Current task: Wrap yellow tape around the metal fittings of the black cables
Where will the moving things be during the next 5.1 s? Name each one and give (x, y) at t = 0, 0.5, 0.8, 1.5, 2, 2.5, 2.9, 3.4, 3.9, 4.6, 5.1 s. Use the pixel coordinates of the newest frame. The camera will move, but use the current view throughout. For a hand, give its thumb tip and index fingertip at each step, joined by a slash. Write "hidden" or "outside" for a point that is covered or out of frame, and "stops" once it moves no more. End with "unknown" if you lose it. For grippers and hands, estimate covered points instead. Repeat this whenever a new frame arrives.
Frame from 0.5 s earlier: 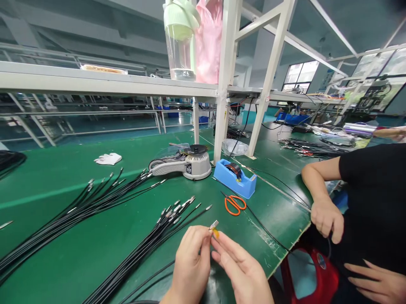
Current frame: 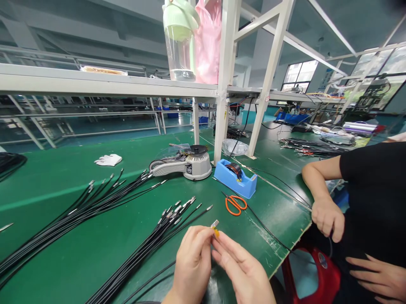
black cable with metal connector: (214, 224) (214, 224) (215, 223) (219, 226) (216, 230) (214, 229) (214, 227) (217, 230) (215, 230) (214, 230) (218, 237)
piece of yellow tape: (216, 232) (216, 233) (217, 233) (218, 233) (215, 235) (213, 233) (214, 233) (216, 234) (213, 233) (212, 233) (215, 240)
left hand: (209, 238)/(217, 235) (209, 237)/(216, 233) (210, 236)/(216, 233) (214, 236)/(214, 235) (211, 247)/(219, 244) (208, 246)/(216, 240) (210, 245)/(215, 234) (213, 242)/(214, 241) (212, 239)/(212, 245) (212, 238)/(214, 248) (213, 244)/(209, 263)
right hand: (223, 251)/(218, 235) (226, 249)/(217, 234) (227, 249)/(218, 235) (224, 236)/(220, 236) (220, 238)/(217, 241) (219, 236)/(214, 240) (218, 237)/(214, 240) (223, 238)/(217, 239) (220, 237)/(216, 242) (217, 235)/(212, 242) (219, 243)/(218, 245)

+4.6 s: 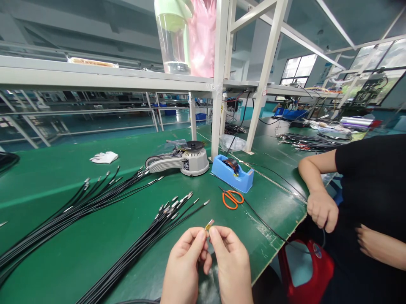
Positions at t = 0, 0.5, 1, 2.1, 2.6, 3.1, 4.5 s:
black cable with metal connector: (210, 224) (213, 230) (225, 240) (237, 247) (237, 255) (241, 255) (213, 205)
piece of yellow tape: (208, 227) (211, 234) (222, 243) (234, 249) (234, 256) (239, 256) hidden
left hand: (207, 232)/(209, 241) (208, 238)/(204, 255) (221, 244)/(216, 258) (207, 265)/(210, 261) (226, 263)/(226, 274) (236, 257)/(232, 273) (209, 209)/(212, 211)
right hand: (212, 229)/(208, 236) (214, 236)/(213, 238) (229, 243)/(225, 240) (240, 243)/(240, 248) (241, 252)/(240, 256) (244, 251)/(244, 259) (254, 254)/(251, 257)

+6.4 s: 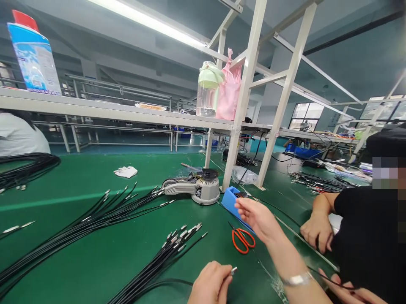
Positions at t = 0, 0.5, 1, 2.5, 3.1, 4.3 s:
piece of yellow tape: hidden hidden (234, 203) (236, 283) (245, 282) (240, 290)
right hand: (243, 201)/(240, 205) (221, 174)/(221, 178) (233, 201)/(231, 205) (245, 299)/(233, 282) (251, 294)/(241, 279) outside/(237, 291)

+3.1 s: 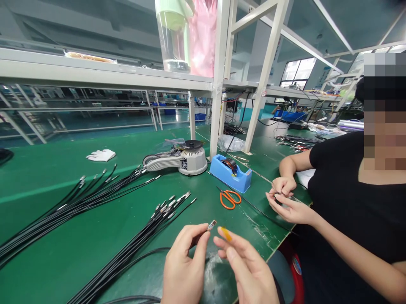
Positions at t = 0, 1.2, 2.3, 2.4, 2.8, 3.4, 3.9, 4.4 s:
black cable with metal connector: (212, 225) (218, 229) stops
piece of yellow tape: (226, 234) (221, 241) (221, 240) (220, 240) (221, 236) (220, 234) (218, 233) (216, 232)
left hand: (208, 237)/(210, 230) (212, 242)/(216, 242) (210, 246)/(220, 237) (209, 246)/(219, 234) (210, 244)/(217, 236) (212, 242)/(215, 235) (213, 237)/(214, 244) (214, 232)/(212, 250)
right hand: (230, 243)/(223, 232) (228, 256)/(220, 242) (227, 252)/(217, 237) (227, 251)/(217, 236) (232, 256)/(221, 237) (222, 239)/(218, 243) stops

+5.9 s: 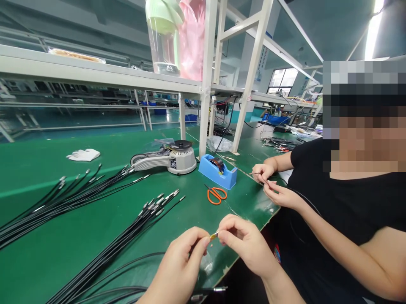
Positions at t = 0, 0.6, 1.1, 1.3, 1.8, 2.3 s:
black cable with metal connector: (216, 235) (219, 253) (219, 241) (219, 241) (222, 241) (223, 240)
piece of yellow tape: (213, 237) (215, 240) (216, 242) (217, 243) (219, 243) (221, 242)
left hand: (210, 238)/(210, 251) (221, 255)/(215, 272) (187, 252)/(191, 244) (198, 254)/(201, 255) (216, 247)/(211, 256) (219, 246)/(216, 256)
right hand: (220, 233)/(220, 240) (223, 253)/(223, 258) (222, 240)/(223, 247) (223, 240)/(224, 249) (225, 240)/(226, 248) (225, 237)/(228, 247)

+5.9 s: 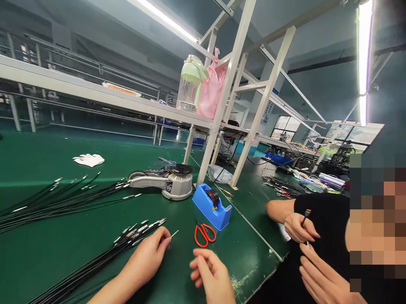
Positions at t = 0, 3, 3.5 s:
left hand: (168, 237)/(169, 244) (179, 285)/(181, 283) (173, 296)/(177, 297)

